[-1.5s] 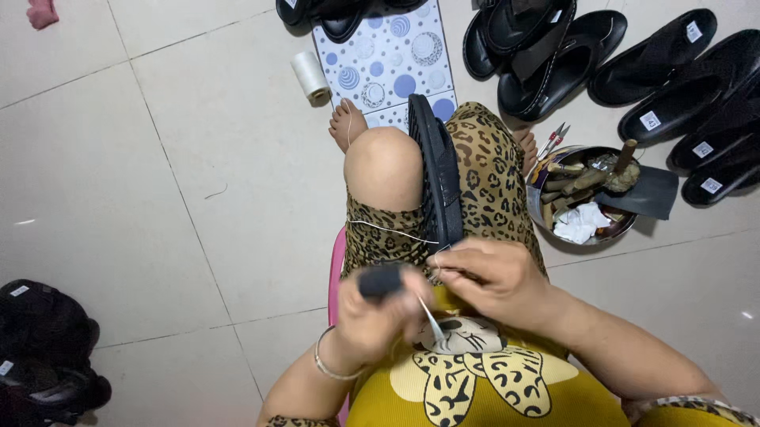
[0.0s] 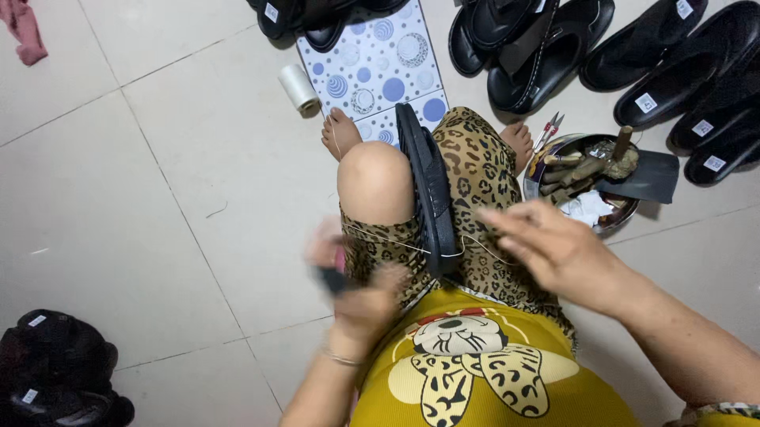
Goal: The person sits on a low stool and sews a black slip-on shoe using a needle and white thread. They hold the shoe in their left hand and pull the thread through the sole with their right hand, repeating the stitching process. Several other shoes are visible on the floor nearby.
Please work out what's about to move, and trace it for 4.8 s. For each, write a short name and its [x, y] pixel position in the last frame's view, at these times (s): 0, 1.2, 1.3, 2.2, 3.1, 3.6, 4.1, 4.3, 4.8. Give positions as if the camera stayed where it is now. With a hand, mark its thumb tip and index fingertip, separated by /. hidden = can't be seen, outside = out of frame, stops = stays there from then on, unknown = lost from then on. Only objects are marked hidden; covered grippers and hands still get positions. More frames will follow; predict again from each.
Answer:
wooden-handled stitching awl: hidden hidden hidden hidden [536, 223] [628, 199] [717, 176] [655, 192] [500, 231]
white sewing thread: [439, 254] [364, 258] [364, 258] [481, 244] [457, 245] [474, 239] [459, 251] [429, 251] [430, 255]
left hand: [392, 267]/[331, 238] [437, 282]/[419, 290] [434, 284]/[415, 292] [432, 261]/[427, 243] [442, 284]/[402, 229] [480, 270]/[431, 217] [405, 298]/[422, 300] [355, 220]/[356, 226] [287, 205]/[307, 227]
right hand: [508, 252]/[487, 218] [437, 270]/[426, 258] [441, 268]/[433, 259] [596, 264]/[556, 234] [507, 234]/[507, 206] [518, 263]/[496, 246] [680, 165]/[680, 157] [479, 271]/[465, 253] [471, 225]/[475, 245]

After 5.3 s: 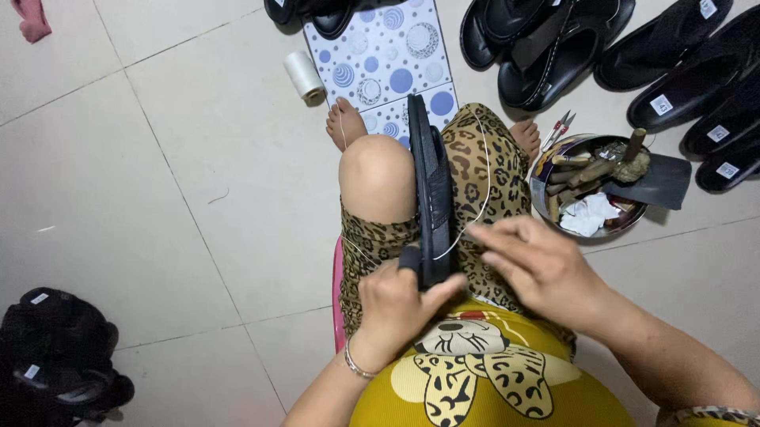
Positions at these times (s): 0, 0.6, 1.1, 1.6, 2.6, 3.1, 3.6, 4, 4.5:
wooden-handled stitching awl: [476, 242] [444, 246] [455, 250] [467, 255] [517, 254] [529, 241] hidden hidden hidden
white sewing thread: [457, 241] [455, 216] [455, 216] [441, 257] [478, 251] [484, 241] [467, 252] [461, 248] [452, 253]
left hand: [463, 293]/[414, 269] [419, 279]/[387, 302] [436, 287]/[413, 295] [415, 273]/[421, 266] [469, 289]/[435, 218] [472, 286]/[440, 216] [467, 286]/[440, 221] [462, 290]/[434, 235] [456, 292]/[421, 258]
right hand: [491, 268]/[473, 231] [462, 276]/[413, 250] [446, 273]/[440, 268] [475, 265]/[466, 252] [515, 235]/[513, 251] [535, 226]/[525, 231] [507, 260]/[505, 278] [484, 258]/[474, 247] [472, 265]/[461, 251]

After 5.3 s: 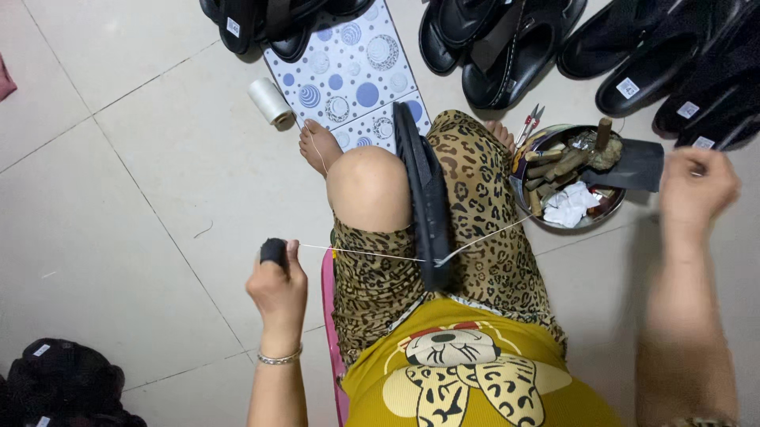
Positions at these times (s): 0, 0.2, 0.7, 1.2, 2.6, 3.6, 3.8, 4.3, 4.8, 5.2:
black sandal with white stitching: [425, 196] [425, 196] [424, 194] [422, 199] [402, 199] [401, 216] [401, 216] [401, 216] [401, 216] [385, 212]
wooden-handled stitching awl: [696, 170] [642, 199] [490, 281] [478, 269] hidden [561, 224] [542, 237] [461, 279] [472, 305] [483, 273]
white sewing thread: [433, 261] [438, 256] [448, 274] [434, 275] [394, 300] [410, 268] [416, 267] [415, 274] [422, 302] [419, 278]
left hand: [295, 253]/[288, 253] [351, 260]/[345, 239] [436, 296]/[414, 252] [436, 308]/[404, 332] [405, 294]/[362, 311] [341, 281]/[336, 268] [366, 295]/[357, 277] [381, 275]/[371, 284] [405, 301]/[394, 289] [422, 303]/[378, 324]
right hand: [681, 156]/[676, 152] [618, 182]/[617, 164] [463, 294]/[476, 295] [445, 264]/[474, 278] [415, 345]/[420, 343] [533, 230]/[530, 214] [510, 244]/[502, 227] [437, 281]/[438, 286] [441, 321]/[445, 324] [453, 288]/[450, 293]

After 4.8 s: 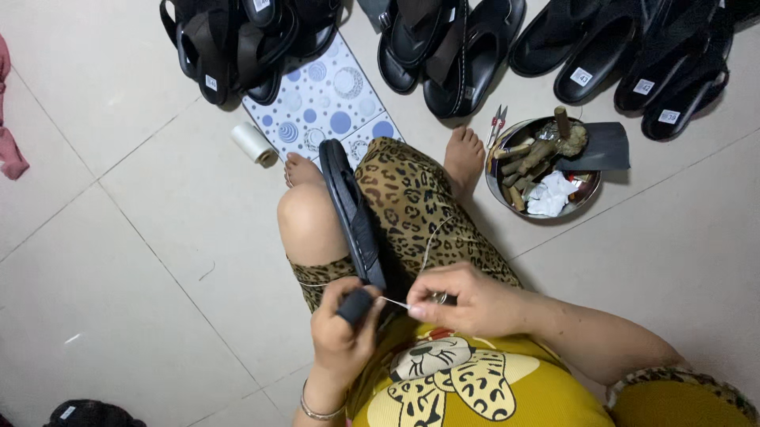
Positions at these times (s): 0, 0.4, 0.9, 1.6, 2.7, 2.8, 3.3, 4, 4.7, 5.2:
black sandal with white stitching: [354, 217] [356, 224] [344, 221] [350, 225] [360, 220] [361, 220] [370, 211] [386, 210] [367, 216] [375, 214]
wooden-handled stitching awl: [441, 298] [443, 264] [433, 293] [488, 262] hidden hidden hidden [428, 258] [489, 240] [468, 241]
white sewing thread: [394, 302] [394, 281] [364, 298] [411, 283] [393, 275] [395, 275] [415, 267] [410, 277] [436, 260] [434, 257]
left hand: [379, 304]/[368, 294] [405, 307]/[368, 333] [363, 307]/[361, 323] [381, 311]/[345, 288] [379, 316]/[347, 251] [382, 314]/[354, 252] [410, 304]/[372, 254] [373, 296]/[374, 277] [388, 295]/[357, 262] [420, 308]/[374, 266]
right hand: [413, 317]/[418, 320] [416, 283]/[417, 289] [405, 306]/[402, 314] [458, 278]/[454, 282] [440, 284]/[397, 274] [440, 283]/[399, 274] [436, 279]/[409, 272] [433, 272]/[423, 255] [509, 251]/[474, 227] [456, 254]/[457, 256]

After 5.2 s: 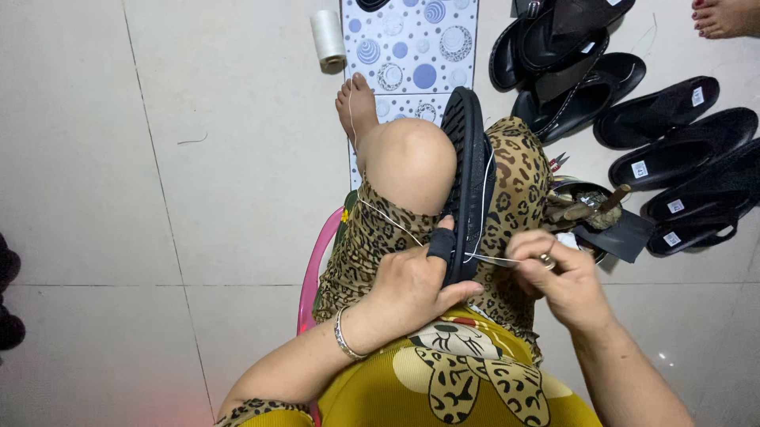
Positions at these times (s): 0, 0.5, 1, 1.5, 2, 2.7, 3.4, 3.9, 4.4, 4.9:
black sandal with white stitching: [467, 187] [465, 190] [449, 180] [442, 192] stops
red-handled thread snips: [556, 163] [556, 163] [556, 163] [556, 163] [556, 163] [556, 163] [561, 155] [577, 146] [560, 190] [499, 258]
wooden-handled stitching awl: [545, 261] hidden hidden hidden hidden hidden hidden hidden [546, 240] [529, 281]
white sewing thread: [481, 256] [472, 272] [459, 245] [462, 254] [457, 254] [428, 219] [467, 233] [467, 233] [467, 233] [406, 267]
left hand: [482, 300]/[446, 237] [476, 300]/[450, 224] [456, 289]/[435, 219] [425, 302]/[389, 311] [370, 170]/[375, 152] [296, 143]/[320, 152] [401, 204]/[365, 165] [398, 201]/[361, 160] [447, 272]/[431, 223] [410, 264]/[417, 274]
right hand: [530, 267]/[520, 268] [500, 299]/[497, 306] [474, 247]/[474, 245] [740, 198]/[744, 194] [508, 288]/[506, 309] [464, 221]/[453, 250] [543, 160]/[551, 165] [562, 152]/[575, 152] [553, 215]/[551, 200] [497, 277]/[498, 253]

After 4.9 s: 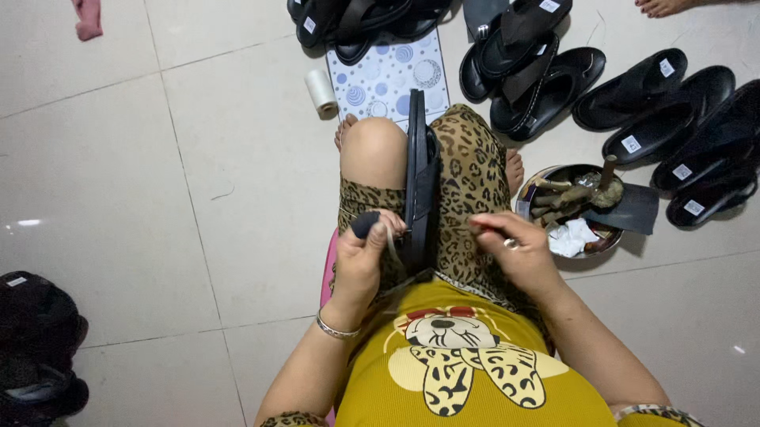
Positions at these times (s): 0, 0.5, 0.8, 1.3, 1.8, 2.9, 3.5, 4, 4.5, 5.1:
black sandal with white stitching: [420, 184] [420, 184] [420, 184] [424, 184] [424, 180] [435, 181] [435, 181] [435, 181] [441, 182] [586, 25]
red-handled thread snips: [477, 227] [439, 233] [455, 223] [466, 209] [466, 208] [465, 221] [442, 241] [442, 242] hidden hidden
wooden-handled stitching awl: [509, 242] [499, 240] [493, 239] [485, 248] [489, 254] hidden hidden hidden hidden hidden
white sewing thread: [392, 243] [403, 236] [373, 241] [359, 231] [360, 230] [422, 221] [421, 240] [421, 237] [376, 215] [371, 198]
left hand: [386, 229]/[396, 241] [398, 221]/[407, 238] [372, 221]/[382, 246] [405, 241]/[404, 230] [415, 242]/[397, 268] [404, 239]/[410, 244] [412, 252]/[410, 270] [413, 251]/[408, 272] [351, 225]/[360, 238] [347, 212]/[360, 221]
right hand: [479, 243]/[477, 223] [437, 246]/[444, 232] [460, 234]/[460, 222] [478, 217]/[467, 213] [479, 216]/[468, 212] [464, 235]/[470, 215] [467, 229]/[471, 227] [468, 232]/[469, 229] [441, 245]/[462, 235] [547, 92]/[572, 89]

